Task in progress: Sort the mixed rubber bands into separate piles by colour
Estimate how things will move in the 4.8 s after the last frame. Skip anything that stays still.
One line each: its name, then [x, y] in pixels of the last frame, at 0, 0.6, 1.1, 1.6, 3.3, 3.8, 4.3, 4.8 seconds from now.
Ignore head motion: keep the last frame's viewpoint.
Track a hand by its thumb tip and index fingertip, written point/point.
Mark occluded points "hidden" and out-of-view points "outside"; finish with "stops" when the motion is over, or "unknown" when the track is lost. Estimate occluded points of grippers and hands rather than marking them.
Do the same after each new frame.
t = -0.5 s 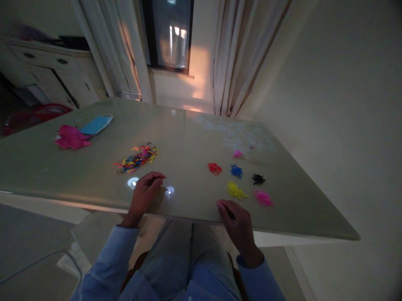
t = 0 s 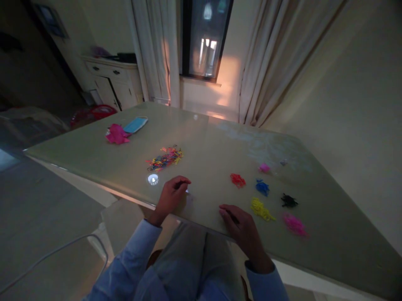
pink rubber band: hidden hidden [158, 167] [168, 172] [295, 218] hidden hidden hidden
left hand: [186, 184]/[190, 185] [165, 172]/[168, 170] [158, 170]/[159, 172] [170, 174]/[169, 177] [289, 214]/[290, 220] [268, 195]/[266, 198] [190, 184]/[190, 187] [188, 185]/[189, 189]
right hand: [222, 210]/[219, 208] [224, 211]/[220, 210] [224, 211]/[220, 211] [224, 212]/[219, 212] [229, 211]/[223, 198] [222, 216]/[217, 214] [225, 208]/[220, 208] [185, 167]/[183, 164]

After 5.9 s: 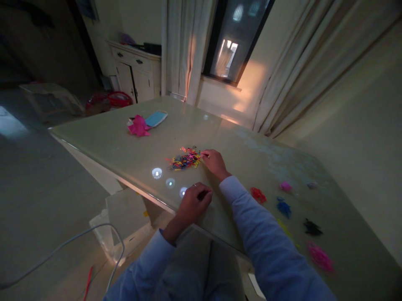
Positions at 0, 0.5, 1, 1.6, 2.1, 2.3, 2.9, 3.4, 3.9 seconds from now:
blue rubber band: [201, 156] [221, 162] [268, 182] [297, 209] [288, 208] hidden hidden hidden hidden
left hand: [210, 193]/[212, 196] [210, 191]/[211, 195] [212, 191]/[208, 193] [212, 193]/[208, 193] [212, 193]/[207, 193] [212, 193]/[208, 193] [210, 183]/[206, 182] [207, 159]/[207, 159] [210, 156]/[206, 156]
right hand: [202, 156]/[198, 155] [223, 165]/[219, 162] [270, 190]/[265, 184] [302, 212]/[295, 207] [291, 210]/[285, 205] [294, 212]/[289, 206] [247, 223]/[241, 219] [249, 225]/[242, 222] [250, 226]/[243, 224]

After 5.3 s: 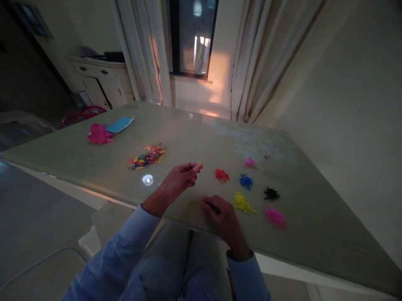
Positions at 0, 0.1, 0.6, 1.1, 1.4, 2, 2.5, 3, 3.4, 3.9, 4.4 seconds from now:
yellow rubber band: [200, 166] [201, 167] [235, 183] hidden hidden hidden hidden hidden hidden hidden hidden
left hand: [203, 170]/[200, 170] [205, 171]/[202, 172] [232, 186]/[229, 187] [243, 192]/[242, 195] [244, 193]/[245, 199] [242, 188]/[247, 195] [187, 183]/[192, 183] [162, 177]/[167, 176] [160, 177]/[166, 176] stops
right hand: [205, 204]/[200, 203] [205, 204]/[200, 203] [205, 204]/[199, 204] [205, 209]/[200, 209] [205, 208]/[200, 203] [205, 207]/[200, 207] [204, 206]/[200, 205] [184, 183]/[181, 179] [170, 156]/[167, 154] [170, 154]/[168, 157] [167, 155]/[168, 160]

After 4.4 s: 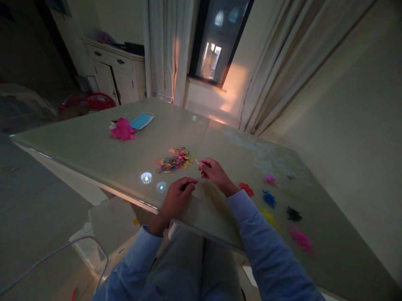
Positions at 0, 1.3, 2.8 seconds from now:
yellow rubber band: [197, 162] [279, 227] hidden
left hand: [194, 184]/[198, 183] [194, 184]/[193, 182] [192, 165]/[191, 166]
right hand: [200, 163]/[198, 168] [283, 226]/[277, 226] [235, 212]/[230, 212]

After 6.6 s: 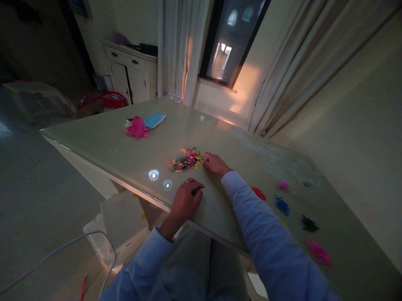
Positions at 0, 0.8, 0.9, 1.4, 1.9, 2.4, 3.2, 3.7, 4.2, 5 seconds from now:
yellow rubber band: [202, 158] [220, 168] [230, 177] [288, 222] [298, 244] hidden hidden hidden hidden hidden
left hand: [198, 189]/[205, 189] [196, 187]/[202, 186] [197, 187]/[202, 187] [197, 186]/[199, 185] [199, 188]/[198, 186] [198, 188]/[198, 186] [200, 188]/[201, 187] [195, 173]/[196, 169] [196, 166]/[195, 170] [242, 187]/[232, 194]
right hand: [203, 162]/[200, 159] [218, 170]/[219, 172] [232, 182]/[233, 182] [291, 229]/[286, 228] [302, 242]/[297, 244] [297, 238]/[292, 240] [248, 232]/[243, 233] [253, 226]/[248, 231] stops

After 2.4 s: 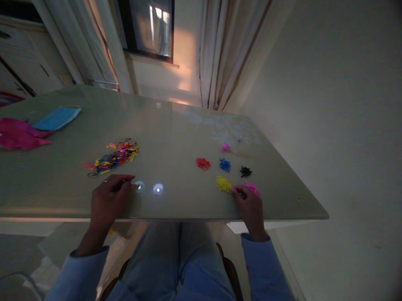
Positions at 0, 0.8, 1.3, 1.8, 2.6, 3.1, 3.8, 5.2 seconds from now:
yellow rubber band: hidden hidden hidden hidden [151, 162] [178, 177] hidden hidden
left hand: [130, 181]/[133, 179] [130, 182]/[136, 179] [126, 167]/[130, 162] [129, 159]/[131, 163] [152, 165]/[150, 176] [177, 178]/[177, 183] [223, 177]/[223, 182] [139, 182]/[138, 182]
right hand: [232, 187]/[231, 190] [184, 203]/[183, 206] [190, 195]/[189, 201] [189, 197]/[188, 202] [189, 197]/[188, 203] [188, 198]/[188, 205] [193, 199]/[185, 191] [187, 196]/[188, 202]

